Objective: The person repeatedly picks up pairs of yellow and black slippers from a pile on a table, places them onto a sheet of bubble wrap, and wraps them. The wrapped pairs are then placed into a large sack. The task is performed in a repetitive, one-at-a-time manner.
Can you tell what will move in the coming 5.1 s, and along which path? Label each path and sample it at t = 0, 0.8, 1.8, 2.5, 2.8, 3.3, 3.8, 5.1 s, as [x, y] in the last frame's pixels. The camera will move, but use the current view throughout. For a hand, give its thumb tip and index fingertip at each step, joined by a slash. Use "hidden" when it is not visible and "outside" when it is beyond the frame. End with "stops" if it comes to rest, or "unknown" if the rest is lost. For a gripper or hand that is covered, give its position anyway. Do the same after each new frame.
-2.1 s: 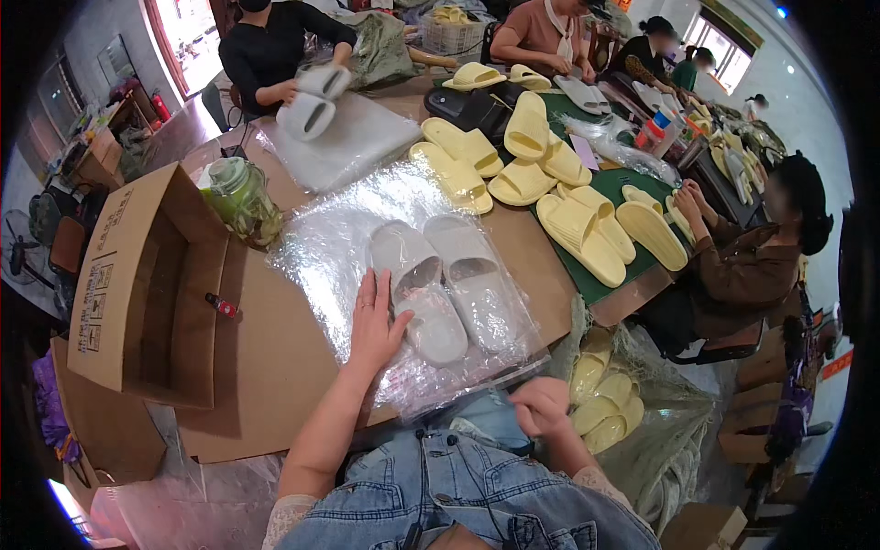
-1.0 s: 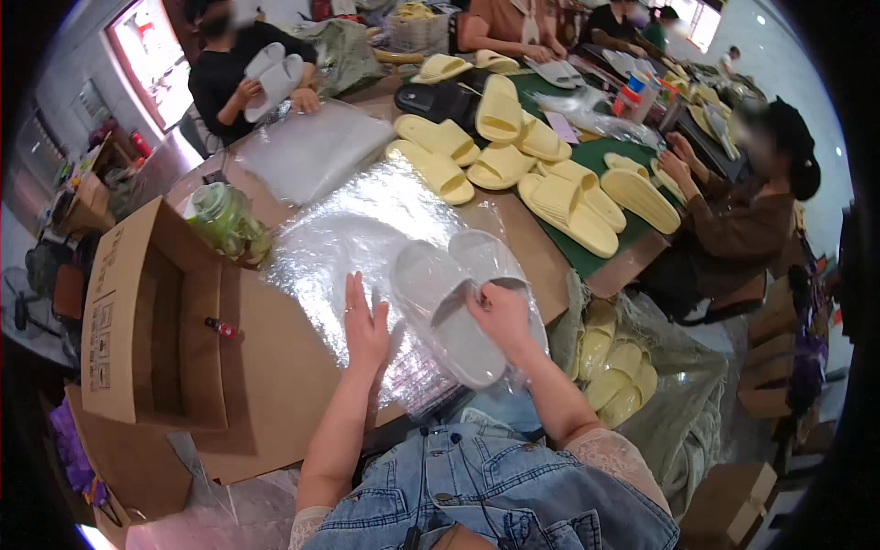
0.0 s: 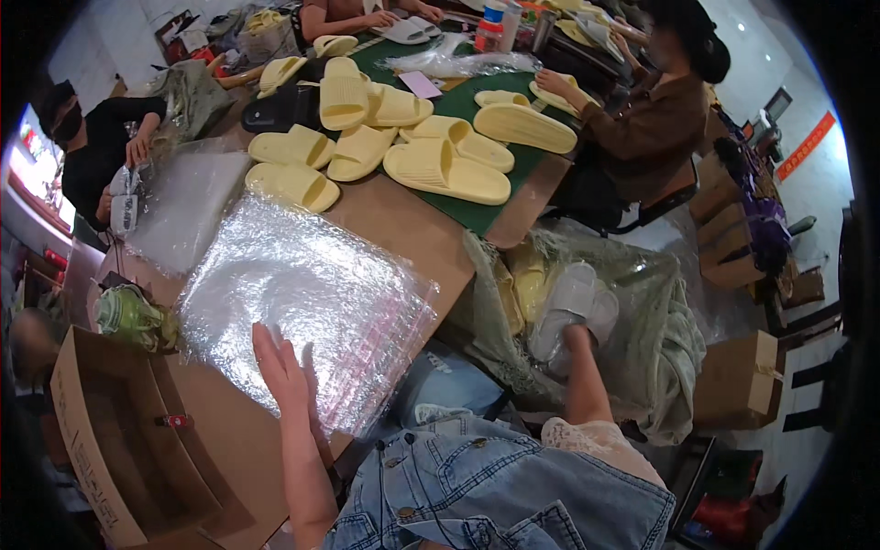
pair of yellow slippers: [448, 158] [442, 164] [460, 264] [444, 313] [453, 312] [446, 312] [436, 324] [337, 298]
left hand: [282, 344]/[260, 325] [294, 339]/[263, 322] [328, 345]/[296, 324] [340, 350]/[321, 329] [370, 370]/[319, 320] [336, 354]/[317, 330] [306, 338]/[310, 328] [403, 373]/[399, 331]
right hand: [561, 328]/[570, 325] [449, 162]/[458, 147] [479, 249]/[472, 236] [460, 305]/[454, 287] [471, 308]/[464, 291] [466, 308]/[460, 293] [455, 326]/[448, 305] [349, 315]/[358, 306]

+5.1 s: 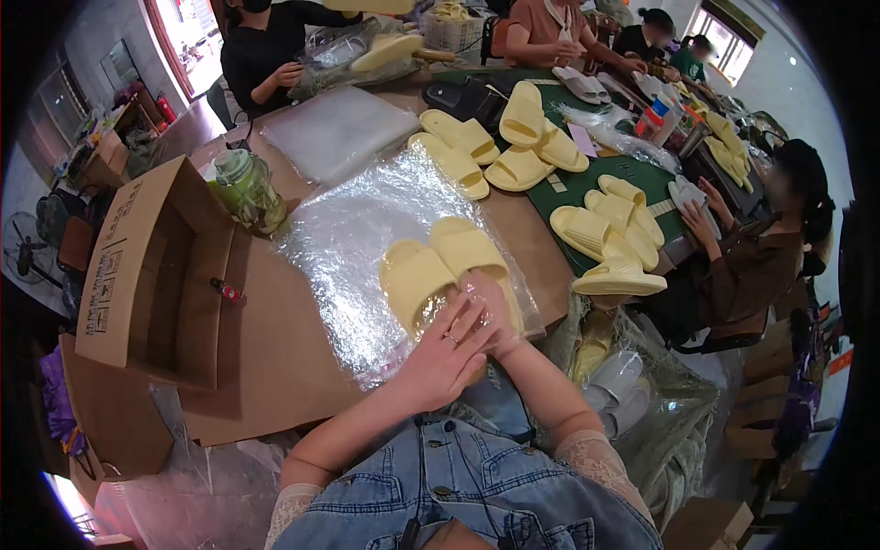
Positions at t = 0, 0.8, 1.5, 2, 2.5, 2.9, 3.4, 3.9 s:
pair of yellow slippers: [447, 275] [426, 261] [420, 259] [445, 286] [569, 363] [590, 379] [606, 415] [606, 410]
clear plastic bag: [419, 275] [418, 277] [413, 276] [444, 291] [569, 366] [590, 381] [606, 416] [605, 412]
left hand: [479, 358]/[496, 322] [397, 293]/[393, 258] [384, 289]/[371, 253] [376, 284]/[358, 253] [359, 278]/[349, 256] [358, 280]/[348, 258] [357, 281]/[347, 259] [368, 288]/[352, 260]
right hand: [448, 294]/[458, 292] [474, 357]/[473, 349] [417, 253]/[435, 248] [447, 287]/[458, 284] [584, 371]/[591, 365] [603, 382]/[608, 385] [612, 426]/[622, 424] [649, 372]/[654, 365]

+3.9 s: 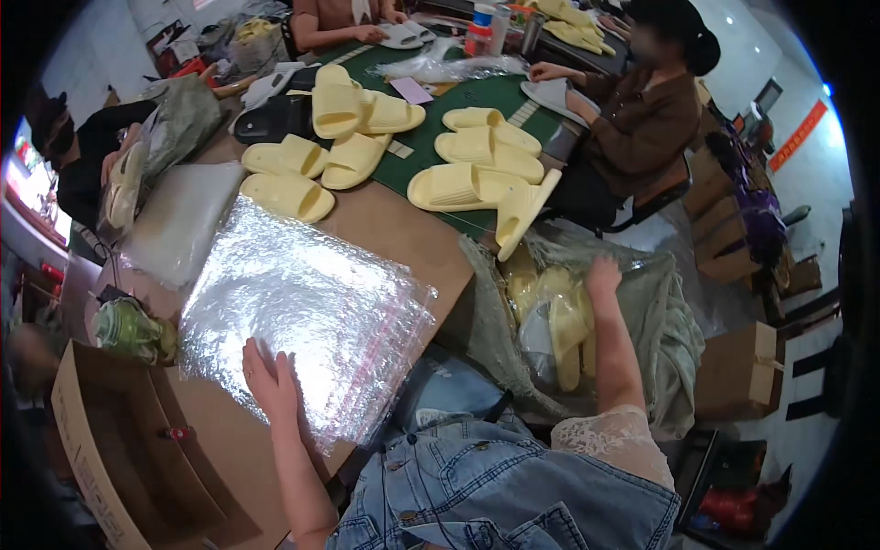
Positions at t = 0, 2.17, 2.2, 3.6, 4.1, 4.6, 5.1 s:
pair of yellow slippers: [490, 198] [469, 256] [465, 262] [421, 362] [374, 336] [314, 305] [310, 316]
clear plastic bag: [303, 313] [303, 313] [303, 313] [291, 320] [293, 327] [292, 329] [314, 322]
left hand: [278, 357]/[250, 340] [322, 348]/[287, 324] [326, 345]/[290, 321] [342, 344]/[338, 338] [376, 365]/[373, 352] [391, 390]/[387, 375] [316, 352]/[270, 323]
right hand: [592, 272]/[594, 263] [480, 243]/[476, 231] [476, 251]/[470, 236] [435, 356]/[433, 344] [386, 334]/[393, 320] [308, 297]/[318, 286] [446, 418]/[427, 414]

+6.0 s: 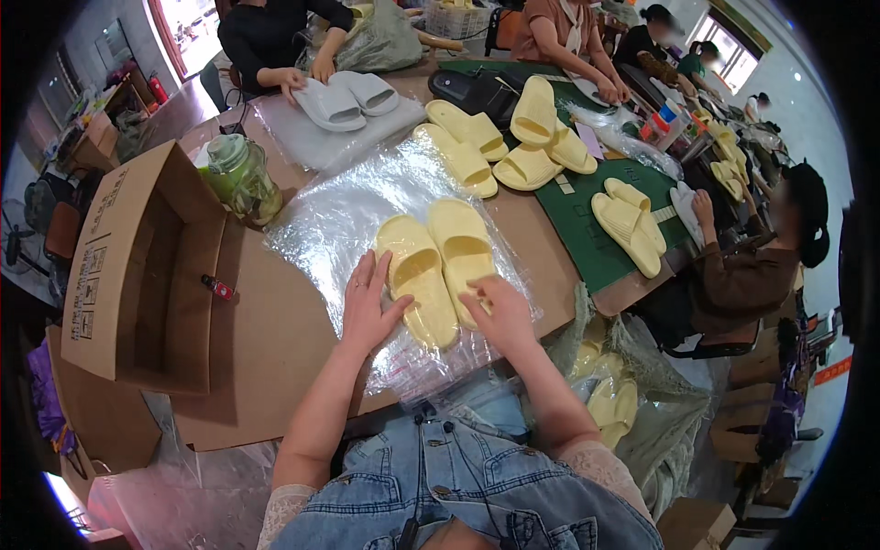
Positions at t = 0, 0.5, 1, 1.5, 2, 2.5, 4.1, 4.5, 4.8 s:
pair of yellow slippers: [439, 269] [444, 270] [608, 344] [606, 401] [577, 388] [577, 387] hidden hidden hidden
pair of yellow slippers: [628, 224] [628, 224] [628, 224] [628, 224] [628, 224] [592, 244] [493, 363] [490, 344] [456, 303]
clear plastic bag: [426, 278] [436, 275] [605, 348] [604, 403] [578, 389] [576, 390] hidden hidden hidden
right hand: [462, 302]/[473, 289] [445, 265]/[460, 265] [605, 359]/[613, 351] [606, 404]/[611, 406] [534, 391]/[537, 384] [609, 255]/[618, 243] [510, 368]/[514, 346] [483, 345]/[495, 337] [452, 300]/[461, 292]

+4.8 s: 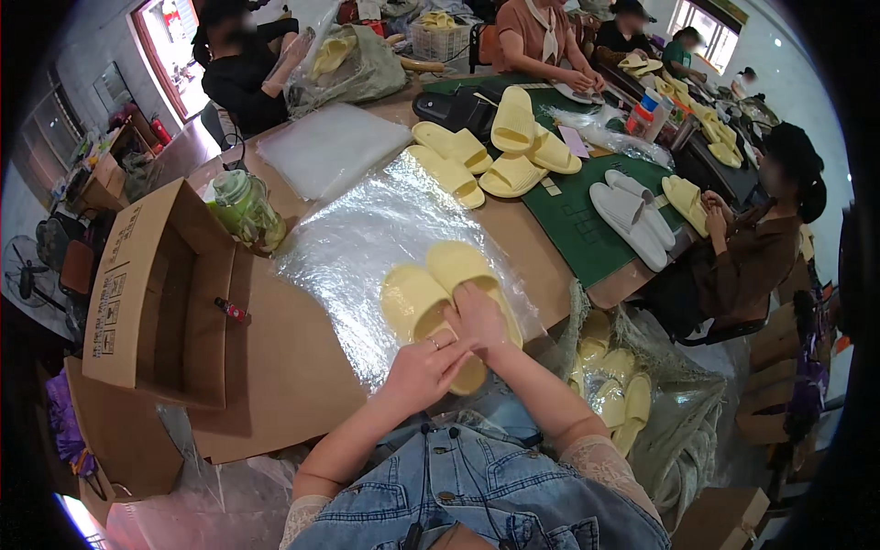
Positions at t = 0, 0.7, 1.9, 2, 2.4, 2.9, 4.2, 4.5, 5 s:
pair of yellow slippers: [448, 308] [432, 272] [429, 271] [429, 271] [437, 272] [602, 321] [600, 377] stops
pair of gray slippers: [633, 217] [633, 217] [633, 217] [633, 217] [633, 217] [633, 217] [633, 217] [633, 217] [590, 236]
clear plastic bag: [410, 275] [422, 285] [422, 286] [422, 284] [429, 286] [593, 321] [599, 380] stops
left hand: [467, 356]/[478, 338] [417, 316]/[401, 268] [405, 317]/[380, 269] [405, 320]/[381, 270] [399, 310]/[368, 269] [398, 319]/[379, 282] [398, 321]/[382, 284] [401, 324]/[383, 286] [405, 323]/[385, 288]
right hand: [447, 308]/[456, 299] [450, 369]/[452, 329] [447, 287]/[461, 275] [430, 275]/[450, 264] [431, 270]/[441, 268] [607, 338]/[615, 335] [635, 320]/[642, 308] [619, 243]/[637, 229] [559, 267]/[567, 261]

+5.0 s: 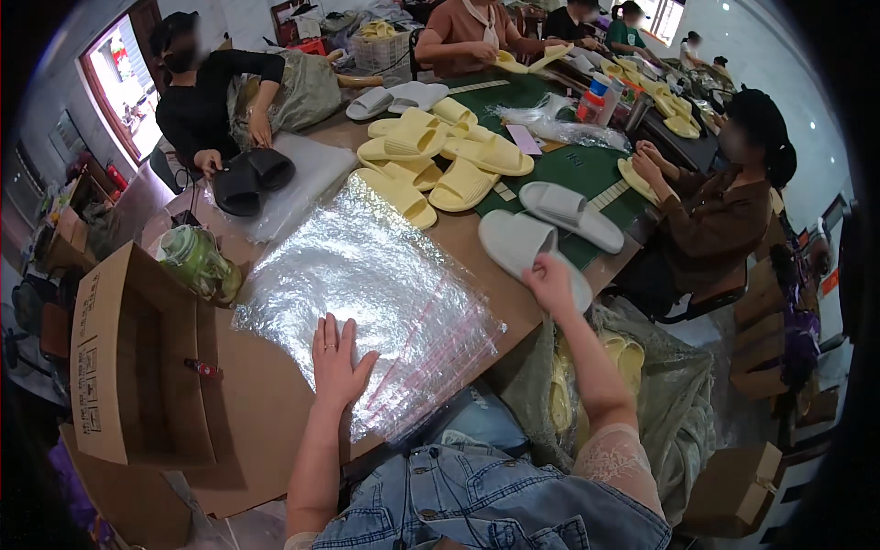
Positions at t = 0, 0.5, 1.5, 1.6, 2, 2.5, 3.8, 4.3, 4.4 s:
pair of gray slippers: [550, 241] [513, 259] [562, 314] [558, 319] [517, 348] [515, 352] [502, 368] [479, 390] [471, 399]
left hand: [373, 356]/[348, 323] [376, 354]/[351, 320] [389, 359]/[378, 326] [409, 365]/[394, 327] [402, 355]/[396, 334] [414, 366]/[403, 334] [406, 355]/[395, 340] [398, 352]/[394, 347] [395, 347]/[392, 343]
right hand: [523, 274]/[531, 266] [505, 296]/[508, 279] [584, 318]/[584, 307] [581, 326]/[582, 311] [543, 348]/[547, 334] [544, 359]/[547, 344] [536, 377]/[535, 354] [511, 397]/[503, 373] [501, 401]/[496, 383]

